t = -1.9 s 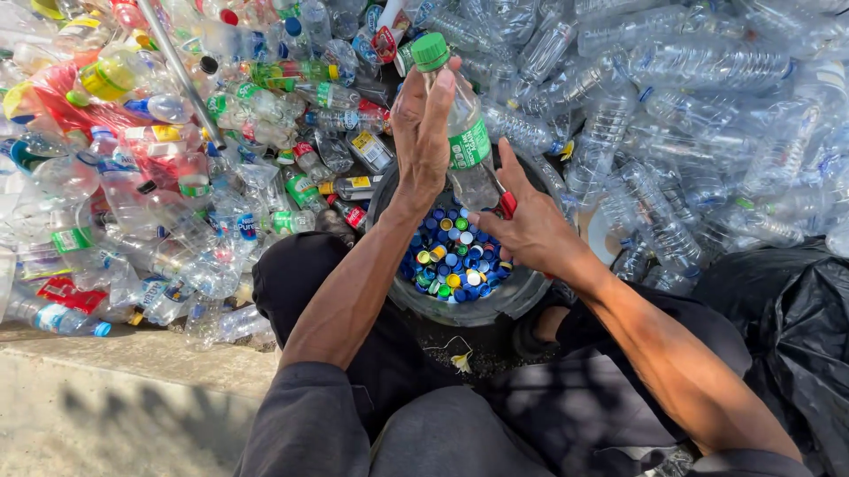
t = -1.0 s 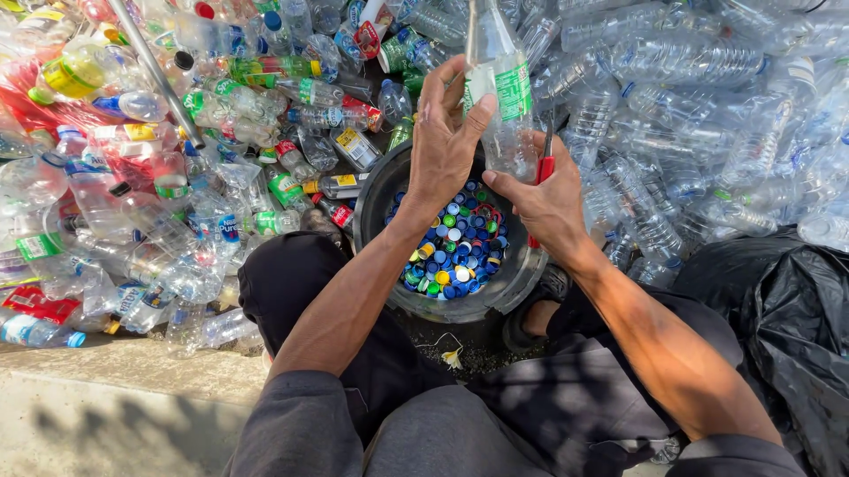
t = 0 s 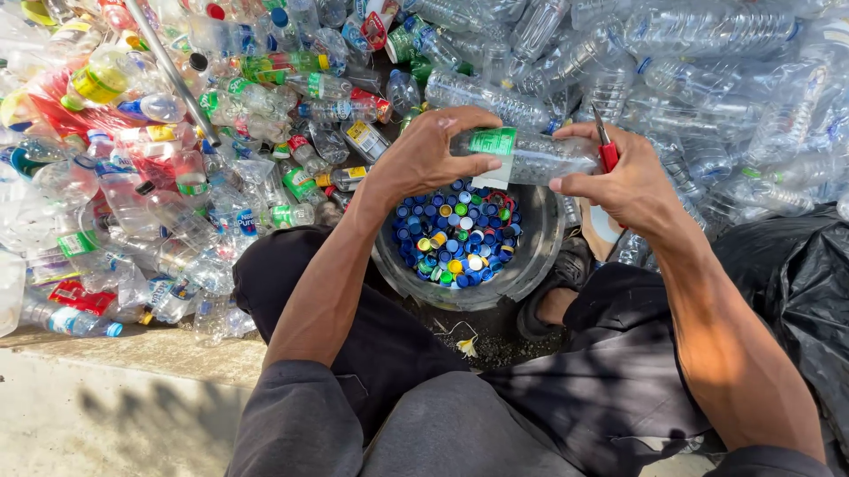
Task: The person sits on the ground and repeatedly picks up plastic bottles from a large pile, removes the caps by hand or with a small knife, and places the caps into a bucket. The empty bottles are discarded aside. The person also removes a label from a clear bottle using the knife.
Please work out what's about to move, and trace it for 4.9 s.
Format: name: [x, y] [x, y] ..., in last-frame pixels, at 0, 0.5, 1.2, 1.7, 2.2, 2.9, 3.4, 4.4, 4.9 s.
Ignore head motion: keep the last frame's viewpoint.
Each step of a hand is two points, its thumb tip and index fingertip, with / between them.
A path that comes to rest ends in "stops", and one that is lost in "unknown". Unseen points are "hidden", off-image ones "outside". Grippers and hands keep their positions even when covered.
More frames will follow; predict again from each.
clear bottle with green cap: [520, 156] [509, 183] [665, 77] [763, 71] [742, 96] [531, 171] [513, 197] [505, 216] hidden
red utility knife: [609, 154] [601, 174] [725, 113] [778, 107] [789, 166] [603, 196] [572, 204] [562, 217] hidden
green and white bottle label: [492, 151] [486, 159] [491, 108] outside hidden hidden hidden hidden hidden
green bottle cap: [421, 110] [414, 192] [600, 102] [773, 18] [598, 95] [455, 157] [445, 185] [442, 214] hidden
left hand: [494, 156]/[499, 127] [469, 129]/[472, 135] [513, 100]/[512, 97] outside [825, 22]/outside [460, 127]/[456, 166] [447, 176]/[454, 174] [437, 205]/[444, 217] [371, 183]/[371, 189]
right hand: [557, 191]/[560, 136] [559, 205]/[552, 150] [665, 115]/[701, 126] [753, 119]/[763, 104] [784, 138]/[774, 121] [596, 209]/[592, 172] [562, 226]/[561, 186] [553, 239]/[547, 200] unknown

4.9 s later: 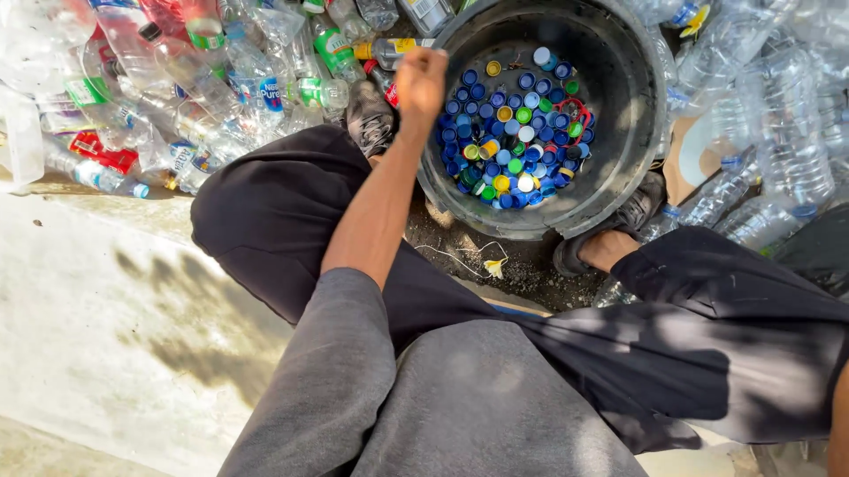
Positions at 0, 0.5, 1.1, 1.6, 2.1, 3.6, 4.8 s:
red utility knife: hidden hidden [704, 8] [723, 170] [680, 188] [757, 162] [834, 147]
small Coca-Cola bottle: [345, 16] [341, 23] outside [706, 101] [615, 77] [699, 30] [766, 54]
red Coca-Cola label: [344, 1] outside outside outside [687, 158] [787, 82] outside
left hand: [442, 57]/[441, 65] [355, 34]/[332, 43] [599, 59]/[599, 3] [713, 0]/outside outside [603, 35]/[598, 36] outside

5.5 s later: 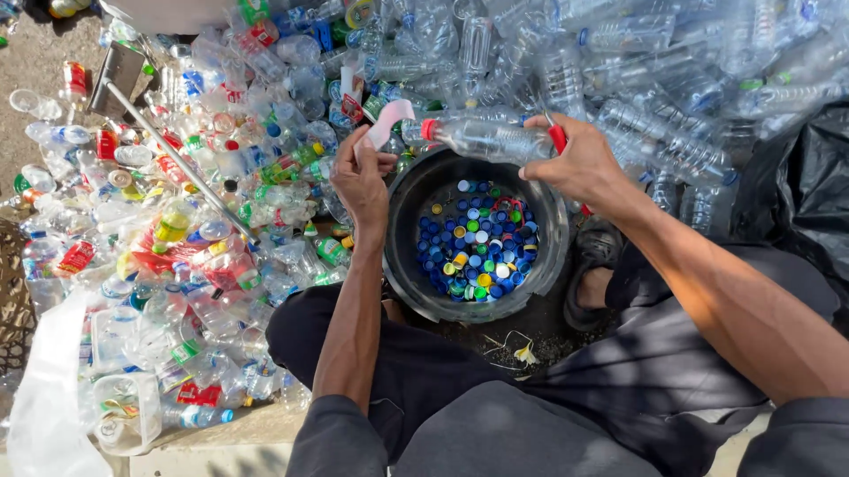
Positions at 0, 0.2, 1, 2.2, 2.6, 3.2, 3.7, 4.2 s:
red utility knife: [558, 139] [570, 126] [572, 68] [472, 210] [482, 205] [588, 187] [632, 143] [595, 136]
small Coca-Cola bottle: [488, 139] [510, 118] [527, 44] [426, 217] [430, 219] [521, 191] hidden hidden
red Coca-Cola label: [387, 123] [407, 65] outside hidden hidden hidden hidden hidden
red bottle cap: [428, 130] [455, 98] [483, 7] [387, 227] [385, 226] [442, 269] [482, 300] [482, 300]
left hand: [366, 143]/[370, 129] [423, 79]/[425, 51] outside [374, 213]/[390, 239] [376, 227]/[382, 224] [463, 276]/[444, 295] [352, 229]/[351, 235] [333, 217]/[332, 225]
right hand: [528, 179]/[528, 132] [530, 148]/[544, 108] [543, 94]/[556, 59] [465, 228]/[440, 200] [472, 234]/[456, 202] [548, 175]/[556, 177] [597, 85]/[606, 73] [566, 130]/[570, 115]

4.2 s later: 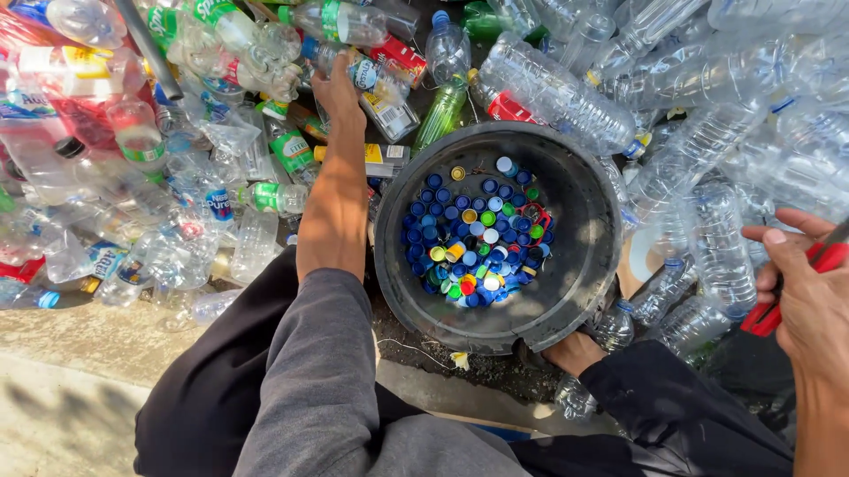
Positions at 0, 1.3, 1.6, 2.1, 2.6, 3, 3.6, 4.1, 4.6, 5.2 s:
red utility knife: [803, 276] [622, 361] [650, 355] [655, 326] [694, 316] [675, 317] outside outside outside outside
clear Crystalin water bottle: [356, 70] outside [706, 438] [729, 404] [715, 342] [725, 414] outside hidden hidden outside
blue and white Crystalin label: [365, 74] [624, 432] [652, 383] [674, 359] [574, 170] [712, 369] [649, 212] outside hidden hidden
blue bottle cap: [310, 48] [675, 328] [758, 264] [770, 247] [694, 227] outside outside hidden hidden outside
left hand: [341, 58]/[329, 62] [604, 282]/[616, 192] [613, 289]/[545, 160] [589, 267]/[581, 270] [500, 136]/[500, 141] [621, 302]/[632, 279] [575, 161]/[570, 157] outside outside [825, 360]/[776, 298]
right hand: [776, 237]/[791, 215] [563, 386]/[615, 272] [571, 358]/[593, 313] [580, 319]/[627, 270] [623, 319]/[665, 263] [647, 326]/[679, 274] outside outside outside [829, 447]/[807, 367]

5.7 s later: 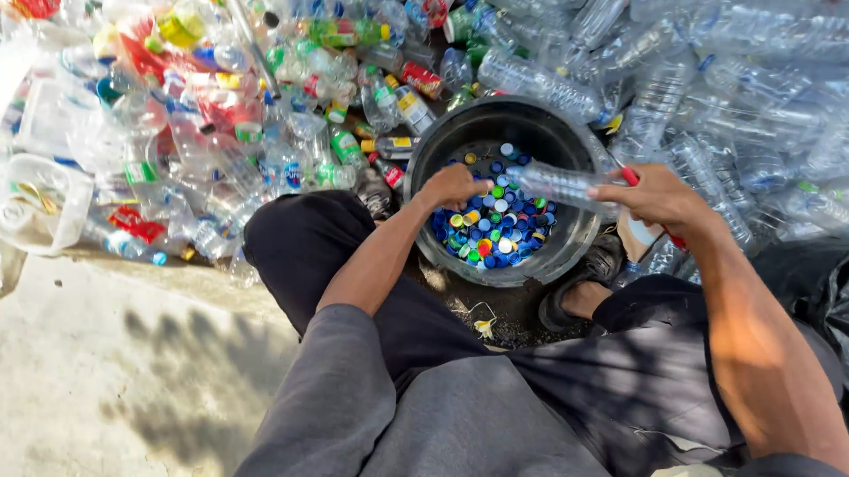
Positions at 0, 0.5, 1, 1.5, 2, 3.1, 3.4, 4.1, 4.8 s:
red utility knife: [633, 180] [758, 167] [706, 133] [662, 136] [615, 180] [601, 192] [608, 180] [650, 193] [794, 146]
small Sprite bottle: [379, 101] [379, 101] [372, 78] [599, 46] [558, 106] [568, 106] [582, 99] [579, 152] outside
green Sprite label: [383, 97] [383, 97] [376, 84] [601, 63] [559, 119] [571, 125] [581, 114] [480, 37] hidden
green Sprite bottle cap: hidden hidden [360, 69] outside [527, 24] [555, 25] [579, 17] [499, 115] outside
left hand: [488, 188]/[462, 202] [408, 120]/[395, 122] [391, 102]/[371, 104] [611, 113]/[591, 67] [548, 69]/[561, 41] [561, 122]/[535, 50] [568, 140]/[541, 96] [437, 33]/[433, 33] outside
right hand: [594, 194]/[605, 194] [782, 88]/[794, 71] [663, 124]/[673, 111] [599, 127]/[638, 77] [554, 189]/[588, 119] [543, 195]/[563, 154] [542, 185]/[583, 144] [606, 190]/[609, 163] [792, 128]/[747, 137]

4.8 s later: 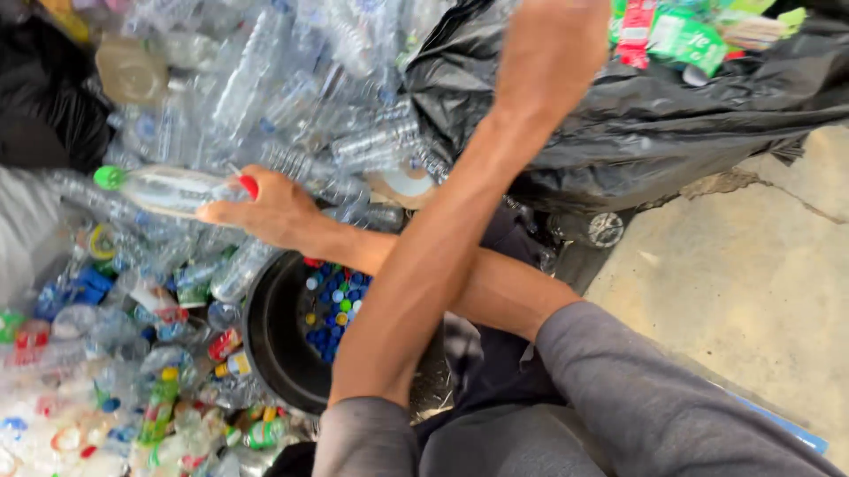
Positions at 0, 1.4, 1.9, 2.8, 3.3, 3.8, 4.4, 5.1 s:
red utility knife: [247, 186] [281, 286] [278, 296] [298, 299] [357, 238] [355, 208] [302, 246] [238, 448]
small Sprite bottle: [179, 191] [237, 333] [247, 339] [279, 328] [340, 279] hidden hidden hidden
green Sprite bottle cap: [109, 178] [202, 373] [222, 380] [261, 360] hidden hidden hidden hidden
yellow-labeled Bundaberg rum bottle: [263, 342] [263, 342] [263, 342] [263, 342] [263, 342] [263, 342] [246, 378] [151, 466]
left hand: [598, 11]/outside [188, 375]/[207, 369] [208, 388]/[222, 369] [250, 365]/[267, 351] [322, 335]/[330, 342] [281, 346]/[279, 357] [255, 369]/[249, 392] outside/[120, 431]
right hand: [209, 216]/[240, 206] [258, 318]/[250, 299] [288, 331]/[246, 310] [309, 321]/[268, 310] [333, 258]/[334, 245] [301, 189]/[296, 176] [295, 264]/[286, 244] [226, 464]/[175, 435]

